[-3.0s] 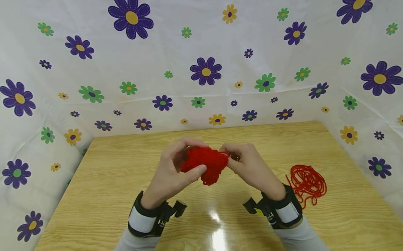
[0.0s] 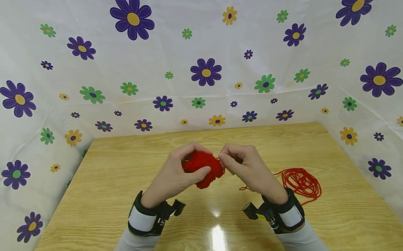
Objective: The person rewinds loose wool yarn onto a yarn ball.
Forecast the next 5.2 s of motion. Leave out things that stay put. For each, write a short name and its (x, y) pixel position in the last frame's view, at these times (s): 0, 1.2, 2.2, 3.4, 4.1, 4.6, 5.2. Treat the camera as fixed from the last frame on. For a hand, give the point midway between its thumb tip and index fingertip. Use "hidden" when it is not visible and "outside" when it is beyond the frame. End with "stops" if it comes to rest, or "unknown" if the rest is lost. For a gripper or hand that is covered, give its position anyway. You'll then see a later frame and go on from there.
red yarn ball: (204, 168) (199, 148) (205, 172) (200, 157) (199, 148) (206, 157) (215, 179)
left hand: (204, 159) (186, 142) (204, 164) (192, 150) (194, 145) (205, 154) (211, 173)
right hand: (213, 158) (199, 178) (211, 162) (209, 158) (201, 179) (209, 171) (212, 157)

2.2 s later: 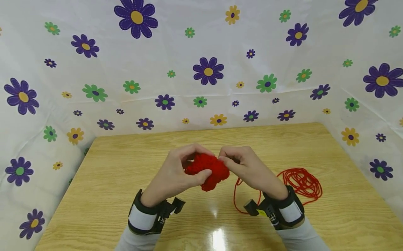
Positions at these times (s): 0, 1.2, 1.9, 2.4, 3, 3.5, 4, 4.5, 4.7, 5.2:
red yarn ball: (207, 170) (203, 155) (202, 146) (208, 155) (217, 177) (212, 164) (205, 151) (202, 145) (199, 145) (200, 151)
left hand: (206, 162) (195, 148) (197, 143) (207, 152) (213, 171) (205, 158) (195, 144) (195, 141) (197, 141) (198, 149)
right hand: (214, 161) (212, 157) (203, 177) (212, 169) (215, 156) (214, 154) (209, 164) (204, 171) (205, 172) (209, 166)

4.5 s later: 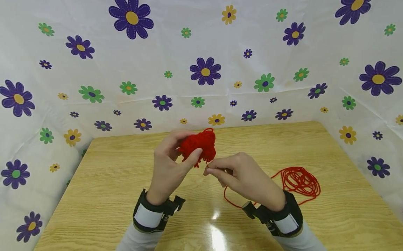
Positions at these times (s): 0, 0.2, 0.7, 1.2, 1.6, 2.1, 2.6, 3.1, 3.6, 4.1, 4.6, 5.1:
red yarn ball: (199, 146) (197, 146) (198, 151) (211, 177) (210, 169) (201, 151) (192, 144) (190, 146) (199, 172) (208, 183) (208, 168) (200, 149)
left hand: (193, 142) (194, 142) (196, 150) (208, 172) (202, 162) (193, 146) (187, 140) (187, 144) (197, 168) (205, 180) (201, 165) (193, 148)
right hand: (201, 172) (202, 173) (207, 167) (214, 153) (208, 154) (207, 161) (200, 168) (200, 172) (209, 161) (212, 152) (210, 160) (204, 169)

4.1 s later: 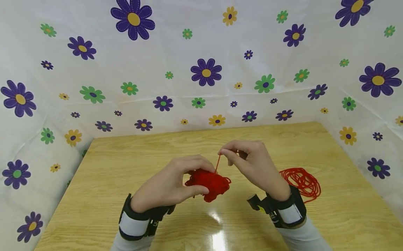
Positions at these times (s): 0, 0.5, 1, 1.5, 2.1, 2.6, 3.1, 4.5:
red yarn ball: (209, 183) (209, 168) (201, 150) (198, 147) (203, 158) (213, 176) (209, 165) (207, 165)
loose red yarn: (301, 183) (301, 183) (302, 182) (297, 182) (292, 182) stops
left hand: (206, 180) (202, 165) (194, 148) (195, 147) (202, 156) (209, 173) (199, 161) (207, 162)
right hand: (213, 153) (211, 161) (205, 169) (202, 174) (208, 165) (211, 157) (211, 162) (213, 164)

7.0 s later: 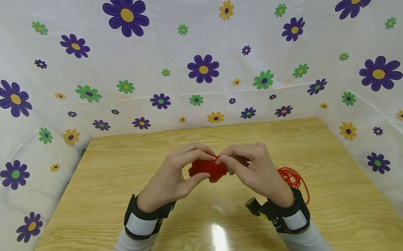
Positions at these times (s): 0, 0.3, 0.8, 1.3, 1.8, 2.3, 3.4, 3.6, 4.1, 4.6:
red yarn ball: (208, 168) (216, 170) (215, 165) (202, 150) (199, 148) (205, 165) (208, 163) (207, 157) (200, 144) (204, 159)
left hand: (207, 166) (211, 168) (205, 166) (190, 151) (194, 150) (204, 163) (196, 165) (194, 160) (190, 148) (200, 161)
right hand: (212, 159) (215, 150) (210, 149) (207, 162) (202, 173) (209, 163) (208, 154) (209, 157) (203, 167) (204, 170)

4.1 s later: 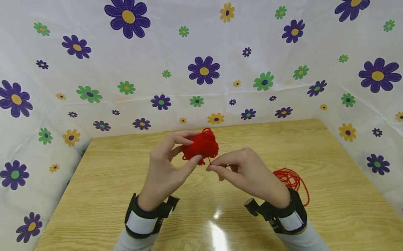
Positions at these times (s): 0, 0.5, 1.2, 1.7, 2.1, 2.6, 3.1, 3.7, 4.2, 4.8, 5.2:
red yarn ball: (201, 146) (204, 160) (213, 177) (205, 158) (199, 147) (201, 151) (211, 180) (212, 177) (200, 149) (204, 158) (210, 175)
left hand: (191, 150) (201, 162) (204, 175) (191, 158) (186, 149) (195, 152) (207, 177) (200, 174) (185, 151) (199, 159) (205, 172)
right hand: (203, 168) (205, 172) (208, 155) (208, 158) (201, 165) (201, 172) (208, 164) (207, 155) (203, 163) (204, 168) (209, 161)

